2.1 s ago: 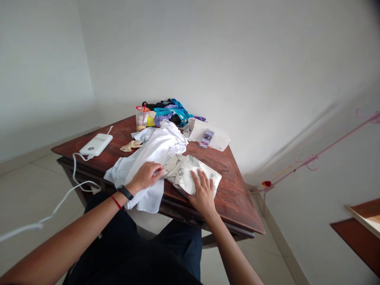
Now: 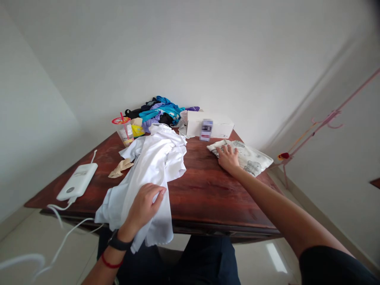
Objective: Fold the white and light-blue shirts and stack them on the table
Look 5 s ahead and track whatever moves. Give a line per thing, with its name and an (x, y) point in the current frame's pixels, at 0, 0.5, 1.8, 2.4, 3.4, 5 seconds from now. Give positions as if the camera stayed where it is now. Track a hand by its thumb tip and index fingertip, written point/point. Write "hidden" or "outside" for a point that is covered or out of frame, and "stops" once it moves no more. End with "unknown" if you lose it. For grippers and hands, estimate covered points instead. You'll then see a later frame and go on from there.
folded cream patterned clothes stack: (242, 158) (248, 152) stops
white collared long-sleeve shirt: (156, 173) (156, 173) (158, 168) (206, 193) (190, 193) hidden
left hand: (163, 192)/(167, 193) (163, 191)/(168, 191) (172, 184)/(172, 183) outside (218, 205)/(208, 176) unknown
right hand: (221, 157)/(217, 148) (223, 146)/(225, 141) (206, 166)/(202, 162) (204, 167)/(204, 170) (220, 159)/(213, 154) (229, 156)/(223, 149)

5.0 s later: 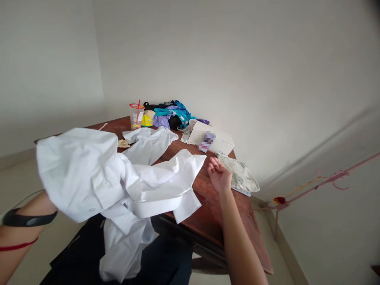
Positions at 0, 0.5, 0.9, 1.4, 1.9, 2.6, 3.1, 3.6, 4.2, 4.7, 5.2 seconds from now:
white collared long-sleeve shirt: hidden (122, 197) (123, 196) (136, 200) (141, 191) (159, 189) (171, 188) (166, 194) (170, 195) (169, 195) (172, 195)
right hand: (216, 166)/(213, 159) (190, 182)/(187, 166) (189, 191)/(184, 174) (190, 181)/(185, 175) (198, 167)/(195, 171) unknown

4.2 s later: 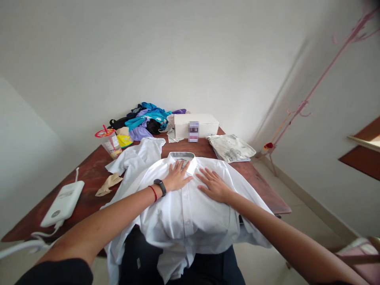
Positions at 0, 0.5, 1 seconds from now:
right hand: (198, 187)/(195, 174) (246, 222)/(239, 215) (245, 233)/(237, 243)

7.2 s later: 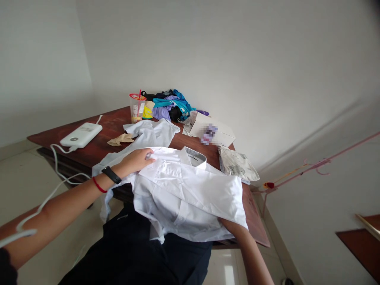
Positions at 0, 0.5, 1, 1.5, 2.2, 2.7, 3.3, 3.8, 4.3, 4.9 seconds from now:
left hand: (155, 161)/(153, 154) (154, 161)/(152, 154) (153, 161)/(151, 155) (153, 161)/(151, 155) (155, 161)/(152, 156) (119, 174)/(115, 162) (105, 148)/(104, 146) (146, 138)/(149, 131) (180, 159)/(185, 154) (149, 191)/(170, 197)
right hand: (217, 214)/(217, 198) (234, 219)/(225, 206) (217, 188)/(220, 180) (222, 187)/(226, 180) (170, 174)/(168, 165) (169, 175)/(167, 168) (175, 170)/(170, 169) (174, 170)/(170, 168) (187, 160)/(184, 159) (178, 166)/(179, 160)

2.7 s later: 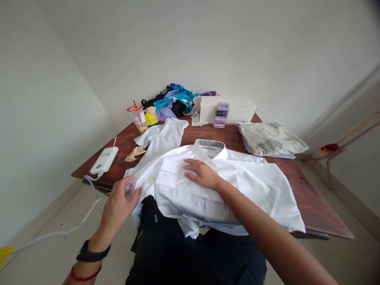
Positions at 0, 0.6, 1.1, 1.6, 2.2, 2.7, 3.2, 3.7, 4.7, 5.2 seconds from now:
left hand: (138, 188)/(132, 177) (117, 168)/(117, 167) (144, 148)/(148, 139) (189, 157)/(195, 149) (168, 197)/(190, 199) unknown
right hand: (185, 175)/(182, 169) (189, 169)/(185, 168) (189, 169)/(185, 168) (198, 154)/(197, 153) (191, 163)/(192, 156) (193, 161)/(193, 157) (193, 161)/(192, 158) (194, 160)/(193, 162) (189, 178)/(190, 181) (190, 203)/(184, 196)

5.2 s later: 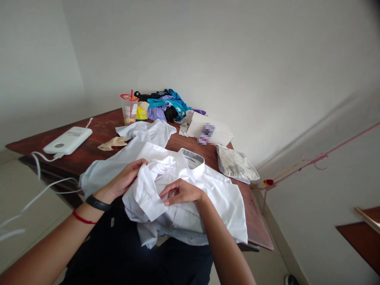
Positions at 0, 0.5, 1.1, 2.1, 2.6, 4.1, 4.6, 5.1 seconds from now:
white collared long-sleeve shirt: (184, 202) (185, 204) (185, 204) (185, 199) (184, 198) (182, 194) (184, 197) (185, 198)
left hand: (150, 166)/(149, 169) (153, 167)/(149, 168) (150, 167)/(149, 162) (159, 202)/(166, 181) (142, 192)/(159, 181) (129, 190)/(146, 176) stops
right hand: (165, 208)/(159, 200) (162, 209)/(159, 200) (162, 202)/(169, 199) (262, 182)/(260, 184) (240, 201)/(241, 200) unknown

